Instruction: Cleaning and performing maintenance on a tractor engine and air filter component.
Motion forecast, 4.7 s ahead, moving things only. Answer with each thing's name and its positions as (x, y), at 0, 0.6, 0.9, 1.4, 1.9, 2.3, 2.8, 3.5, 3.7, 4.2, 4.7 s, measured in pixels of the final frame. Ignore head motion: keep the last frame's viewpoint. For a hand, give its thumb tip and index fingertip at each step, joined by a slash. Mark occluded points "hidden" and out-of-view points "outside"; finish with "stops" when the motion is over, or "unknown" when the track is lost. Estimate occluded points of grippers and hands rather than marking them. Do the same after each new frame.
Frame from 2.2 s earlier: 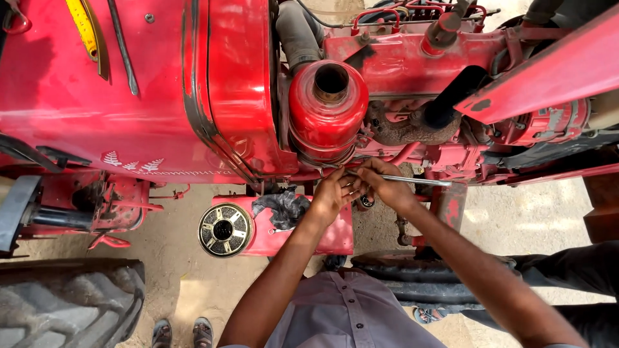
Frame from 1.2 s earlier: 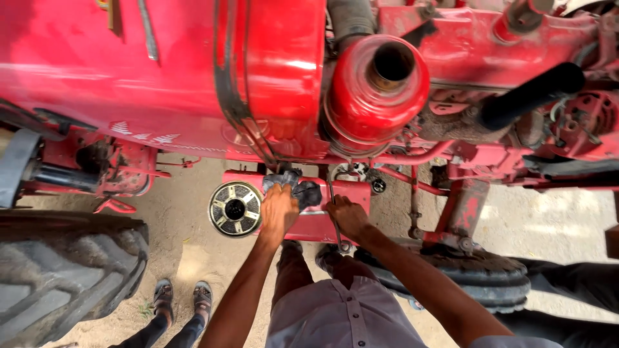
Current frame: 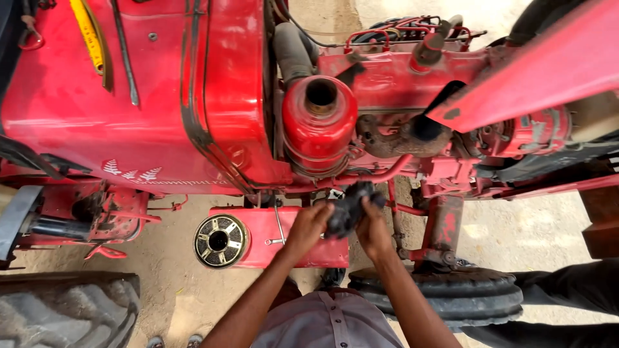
dark grey rag: (348, 209) (353, 182) (309, 221) (343, 181) (343, 191) (345, 212) (324, 216) (315, 196) (313, 189) (316, 200) (307, 179)
left hand: (328, 205)/(331, 208) (309, 195)/(312, 192) (291, 194)/(301, 191) (316, 187)/(320, 190) (317, 188)/(320, 193) (318, 189)/(323, 192) (313, 194)/(320, 190) (303, 202)/(311, 203) (301, 208)/(310, 206) (306, 201)/(312, 201) (294, 194)/(302, 189)
right hand: (361, 200)/(351, 201) (348, 184)/(355, 190) (315, 204)/(311, 201) (348, 170)/(348, 167) (355, 166)/(358, 162) (348, 178)/(355, 166) (336, 196)/(334, 186) (315, 202)/(318, 188) (317, 202)/(317, 184) (310, 192)/(315, 187) (307, 197)/(309, 183)

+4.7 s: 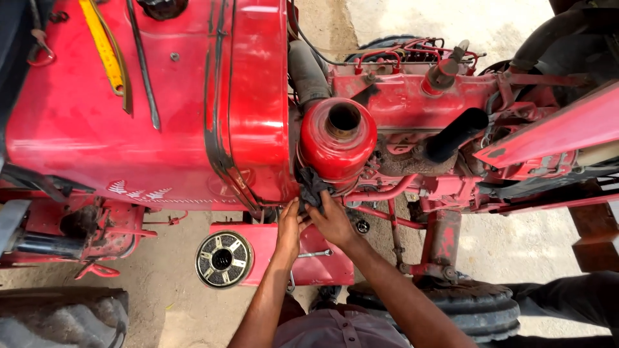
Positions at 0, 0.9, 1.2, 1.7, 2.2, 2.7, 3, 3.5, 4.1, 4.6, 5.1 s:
dark grey rag: (312, 189) (359, 185) (341, 194) (344, 188) (373, 116) (349, 138) (314, 91) (332, 199) (315, 183) (290, 161) (364, 198)
left hand: (295, 201)/(303, 196) (306, 214)/(314, 211) (310, 212)/(317, 210) (306, 214)/(312, 211) (306, 200)/(314, 199) (307, 182)/(316, 183) (313, 186)/(320, 184) (297, 205)/(317, 205) (307, 199)/(316, 196) (284, 200)/(302, 201) (337, 214)/(344, 208)
right hand: (311, 206)/(313, 191) (355, 198)/(371, 179) (325, 211)/(345, 187) (318, 212)/(340, 188) (350, 136)/(356, 124) (328, 174)/(320, 156) (282, 127)/(285, 104) (319, 230)/(310, 219) (325, 198)/(327, 181) (290, 187)/(292, 162) (377, 193)/(372, 174)

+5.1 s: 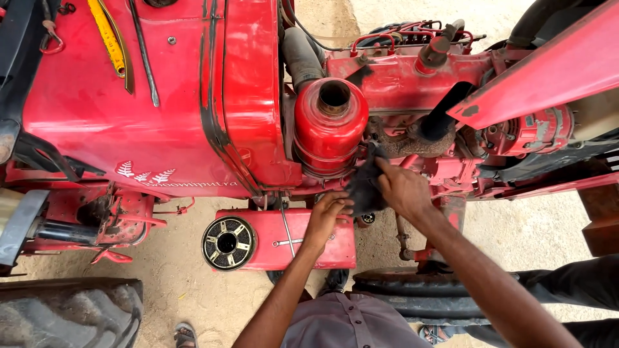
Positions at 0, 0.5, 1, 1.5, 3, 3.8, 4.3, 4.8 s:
dark grey rag: (366, 184) (324, 180) (319, 178) (384, 171) (349, 193) (352, 197) (357, 178) (350, 196)
left hand: (340, 201)/(347, 196) (303, 208)/(307, 203) (309, 205)/(315, 199) (306, 202)/(312, 199) (329, 191)/(330, 197) (325, 192)/(329, 196) (319, 186)/(323, 192) (310, 184)/(314, 183)
right hand: (378, 178)/(372, 160) (321, 200)/(311, 174) (311, 198)/(308, 168) (390, 173)/(386, 169) (344, 194)/(352, 190) (353, 185)/(355, 183) (356, 168)/(351, 162) (364, 190)/(364, 184)

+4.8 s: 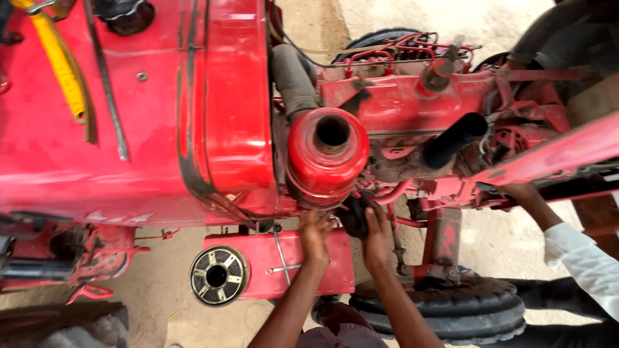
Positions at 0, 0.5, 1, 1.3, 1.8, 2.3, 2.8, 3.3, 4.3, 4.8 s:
dark grey rag: (354, 216) (346, 196) (342, 206) (341, 204) (342, 208) (353, 235) (177, 228) (135, 192) (229, 4) (223, 65)
long blue-handled screwdriver: (103, 66) (103, 66) (103, 66) (103, 66) (103, 66) (103, 66) (103, 66) (110, 28) (383, 9) (416, 17)
left hand: (312, 205)/(316, 202) (323, 205)/(328, 206) (313, 205)/(317, 208) (314, 204)/(319, 207) (317, 213)/(323, 216) (346, 231)/(340, 215) (156, 213)/(165, 201) (110, 194)/(74, 156) (275, 61)/(262, 38) (367, 120)/(362, 104)
right hand: (369, 210)/(368, 201) (354, 185)/(361, 173) (359, 191)/(355, 187) (362, 187)/(359, 185) (362, 192)/(360, 187) (371, 218)/(353, 216) (150, 152)/(162, 126) (102, 47)/(95, 20) (376, 2)/outside outside

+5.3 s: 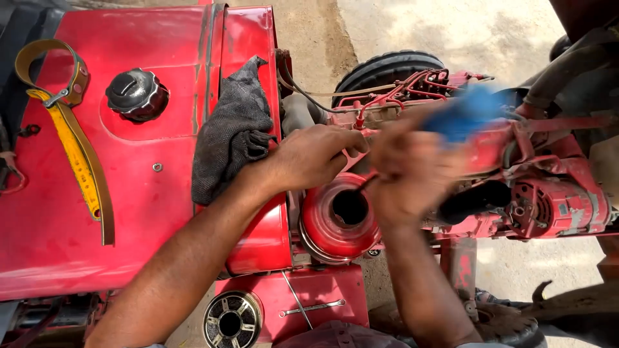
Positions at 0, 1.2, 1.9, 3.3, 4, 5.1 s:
long blue-handled screwdriver: (411, 153) (426, 190) (424, 188) (389, 172) (409, 186) (359, 134)
left hand: (345, 160)/(364, 147) (348, 180)/(362, 174) (350, 185)/(373, 180) (359, 167)/(362, 162) (327, 197)/(333, 179) (332, 168)/(338, 161)
right hand: (446, 141)/(436, 123) (470, 197)/(442, 181) (495, 203)/(465, 185) (460, 177)/(408, 155) (496, 187)/(431, 164) (372, 110)/(353, 133)

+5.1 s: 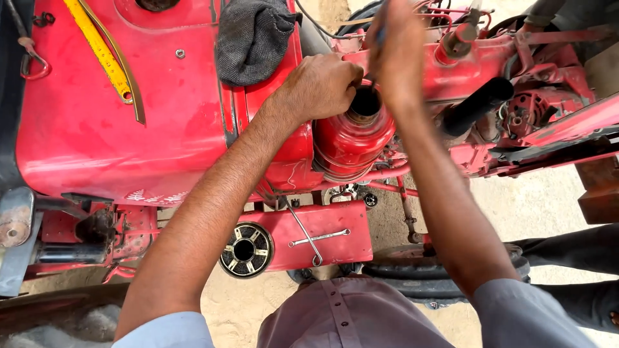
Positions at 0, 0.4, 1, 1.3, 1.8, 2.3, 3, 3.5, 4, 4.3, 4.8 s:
long blue-handled screwdriver: (379, 43) (412, 38) (406, 45) (406, 19) (470, 13) (429, 42) (426, 56) outside (495, 17) outside (497, 6)
right hand: (395, 11)/(376, 38) outside/(416, 23) outside/(406, 31) outside/(410, 8) outside outside (438, 38)/(427, 32) outside outside/(487, 18) outside outside

